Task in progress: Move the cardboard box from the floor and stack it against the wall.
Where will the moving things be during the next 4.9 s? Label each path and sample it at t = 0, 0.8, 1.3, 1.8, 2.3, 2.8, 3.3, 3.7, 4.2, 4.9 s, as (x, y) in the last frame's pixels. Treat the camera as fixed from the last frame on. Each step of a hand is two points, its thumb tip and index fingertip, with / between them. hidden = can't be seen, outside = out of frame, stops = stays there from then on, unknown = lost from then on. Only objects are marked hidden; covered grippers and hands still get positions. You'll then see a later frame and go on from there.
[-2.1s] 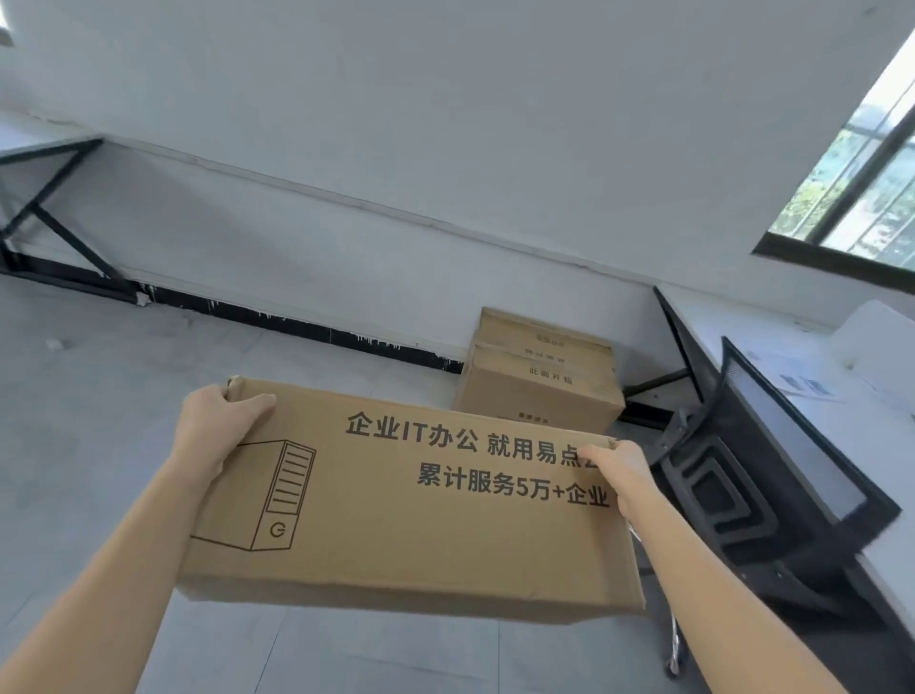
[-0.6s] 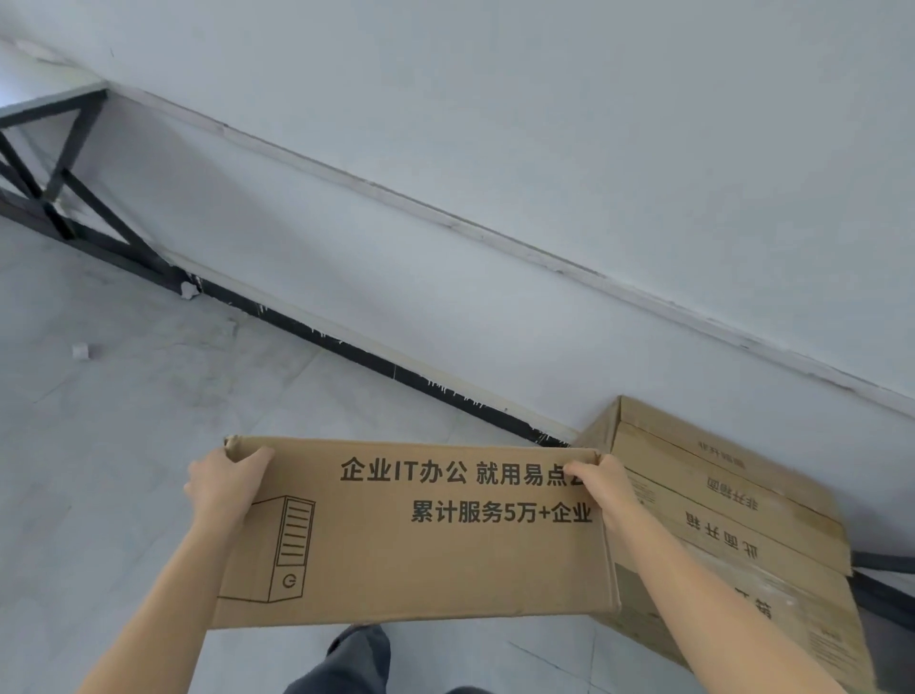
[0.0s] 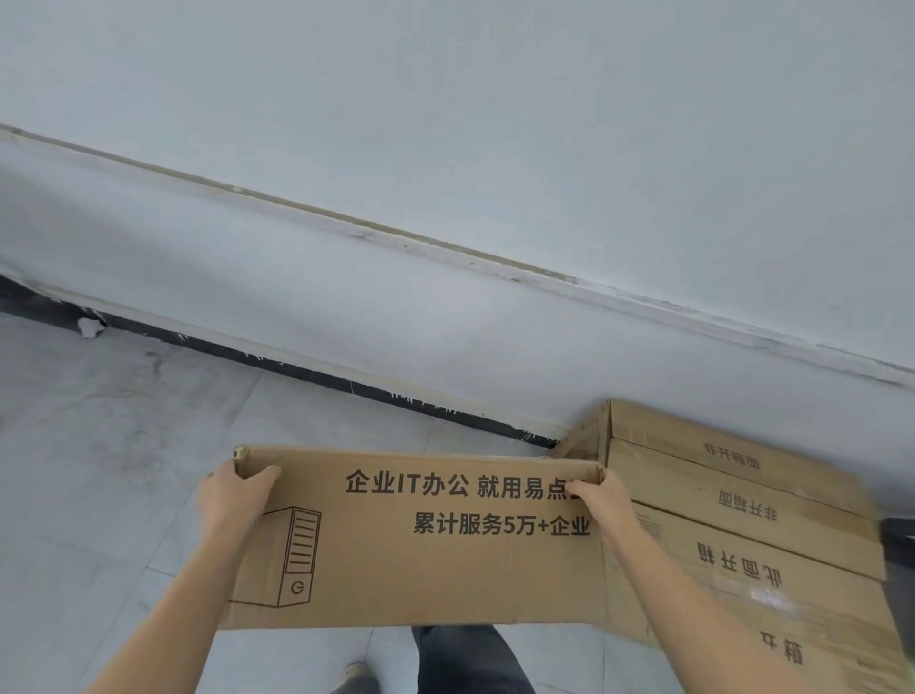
cardboard box with computer drawing: (415, 541) (457, 460) (472, 448) (476, 432) (488, 424) (489, 423) (489, 423) (489, 423) (489, 423) hidden
left hand: (276, 468)/(248, 474) (383, 403)/(362, 400) (411, 393)/(395, 387) (419, 380)/(410, 374) (414, 405)/(402, 380) (403, 373)/(399, 374) (518, 336)/(518, 348) (482, 416)/(474, 426) (339, 605)/(314, 610) outside
right hand: (565, 487)/(580, 472) (559, 438)/(572, 430) (569, 431)/(590, 417) (566, 414)/(579, 401) (538, 445)/(548, 421) (584, 415)/(592, 415) (610, 440)/(618, 446) (449, 535)/(468, 553) outside outside

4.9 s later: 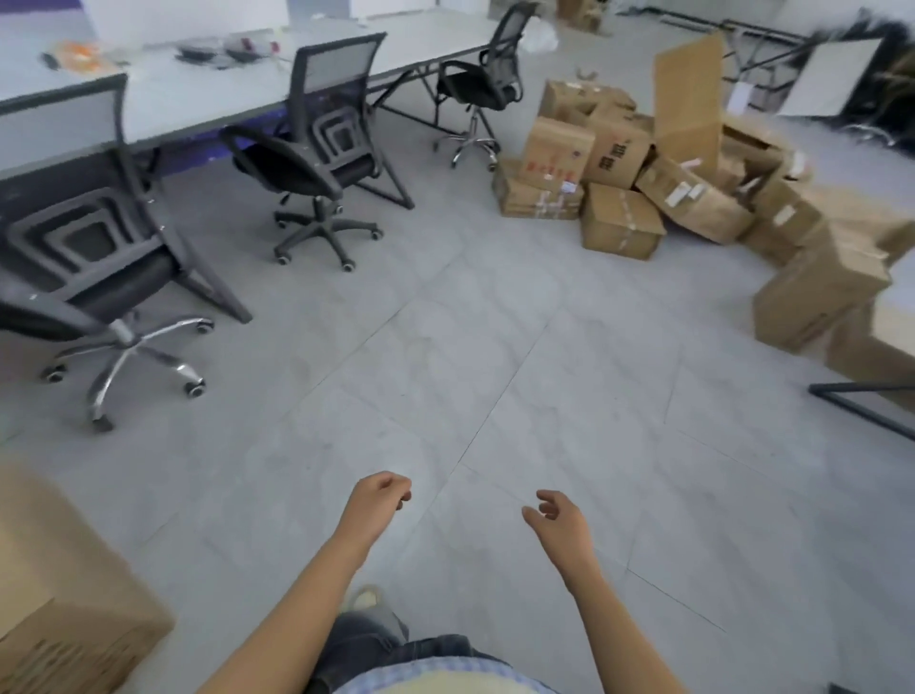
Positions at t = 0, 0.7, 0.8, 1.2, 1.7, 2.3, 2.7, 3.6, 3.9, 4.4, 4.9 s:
left hand: (406, 482)/(412, 495) (385, 342)/(389, 346) (394, 315)/(399, 318) (443, 253)/(449, 254) (445, 167)/(449, 166) (481, 159)/(485, 157) (528, 144)/(532, 143) (586, 120)/(589, 117) (608, 109)/(612, 107) (617, 113)/(619, 111) (620, 130)/(621, 126)
right hand: (523, 507)/(535, 490) (487, 383)/(500, 382) (498, 349)/(510, 349) (528, 281)/(536, 283) (518, 210)/(525, 217) (547, 187)/(551, 197) (582, 176)/(584, 183) (635, 147)/(636, 155) (658, 134)/(659, 141) (652, 140)/(653, 147) (636, 152)/(637, 160)

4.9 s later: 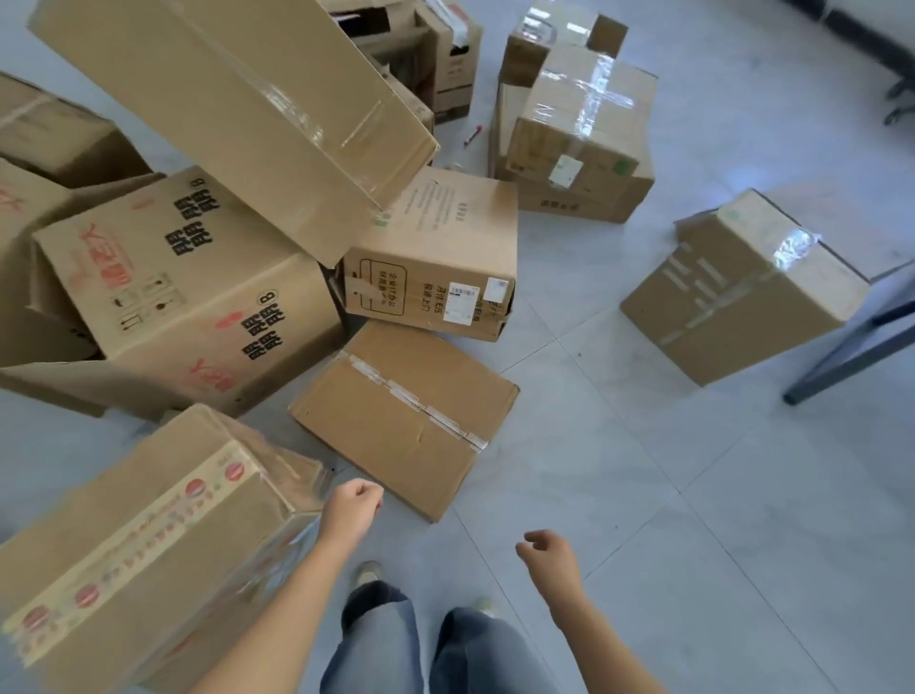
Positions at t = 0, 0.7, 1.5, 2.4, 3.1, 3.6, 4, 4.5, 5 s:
taped cardboard box with computer drawing: (406, 414) (401, 418) (443, 409) (460, 477) (569, 540) (693, 490) (817, 476) outside outside
left hand: (373, 494)/(379, 506) (408, 461)/(395, 435) (384, 444)/(351, 431) (376, 417)/(348, 400) (468, 425)/(437, 432) (637, 328)/(593, 321) (829, 265)/(806, 257) outside outside
right hand: (520, 549)/(525, 537) (446, 489)/(450, 494) (520, 484)/(522, 490) (571, 483)/(584, 478) (809, 580)/(802, 565) outside outside outside outside

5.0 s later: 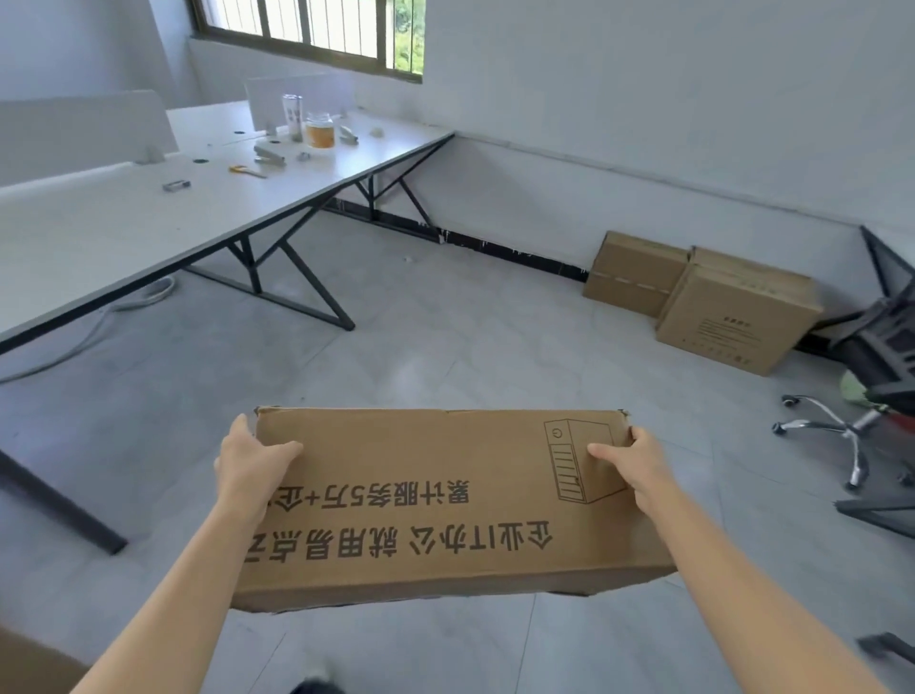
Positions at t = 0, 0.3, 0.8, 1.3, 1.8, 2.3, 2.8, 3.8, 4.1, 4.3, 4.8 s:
taped cardboard box with computer drawing: (448, 501) (396, 415) (435, 349) (515, 304) (534, 260) (570, 241) (606, 222) (627, 219) (639, 227) (643, 234) (635, 259)
left hand: (296, 442)/(239, 414) (273, 351)/(233, 330) (353, 274)/(342, 266) (454, 242)/(450, 249) (488, 208)/(480, 218) (530, 197)/(519, 197) (574, 183)/(562, 182) (599, 190)/(589, 192) (611, 200)/(601, 201) (611, 209)/(602, 212) (608, 238)/(602, 238)
right hand: (585, 446)/(603, 434) (514, 370)/(532, 365) (542, 338)/(554, 342) (608, 280)/(621, 287) (612, 234)/(627, 244) (641, 233)/(644, 241) (673, 215)/(679, 221) (682, 211)/(687, 218) (689, 220)/(691, 226) (690, 226)/(693, 232) (676, 254)/(683, 259)

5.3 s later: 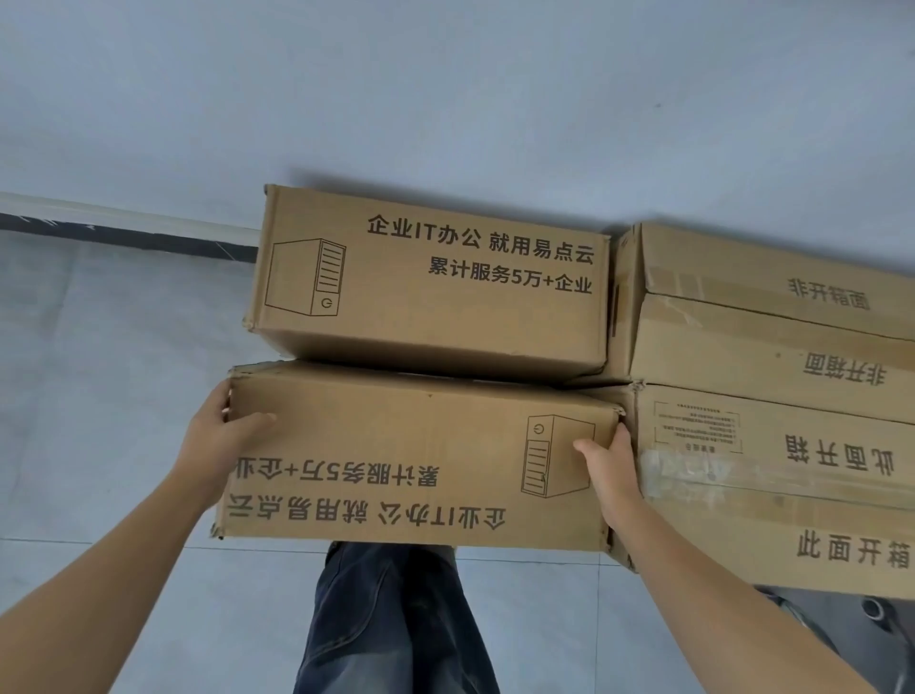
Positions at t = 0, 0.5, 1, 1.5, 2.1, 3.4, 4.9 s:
taped cardboard box with computer drawing: (422, 458) (420, 423) (420, 424) (420, 438) (420, 438) (420, 438) hidden
left hand: (267, 415)/(260, 383) (294, 409)/(248, 340) (294, 451)/(265, 410) (222, 561)/(233, 518) (247, 517)/(320, 512) unknown
right hand: (575, 439)/(618, 421) (556, 412)/(609, 383) (549, 461)/(568, 412) (611, 594)/(631, 533) outside unknown

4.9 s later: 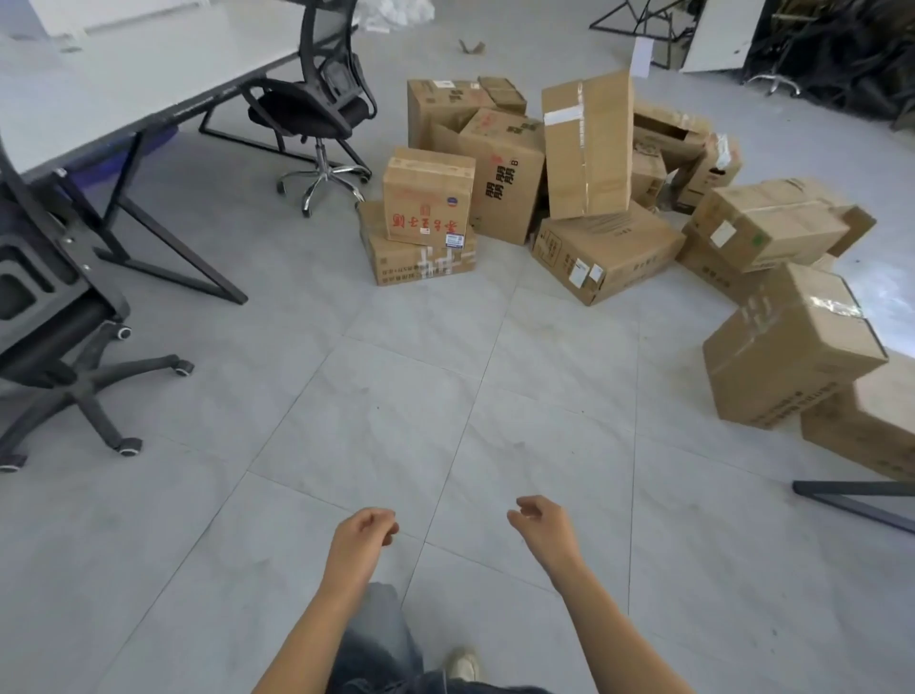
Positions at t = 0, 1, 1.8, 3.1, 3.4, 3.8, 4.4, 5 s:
left hand: (390, 512)/(400, 519) (418, 275)/(422, 275) (574, 211)/(580, 211) (655, 159)/(662, 159) (668, 145)/(675, 143) (668, 160)/(676, 156) (641, 219)/(640, 224) (605, 270)/(595, 275)
right hand: (509, 513)/(515, 503) (513, 323)/(520, 327) (640, 266)/(641, 273) (719, 182)/(715, 190) (727, 168)/(725, 175) (727, 170)/(723, 176) (698, 216)/(695, 220) (673, 237)/(679, 234)

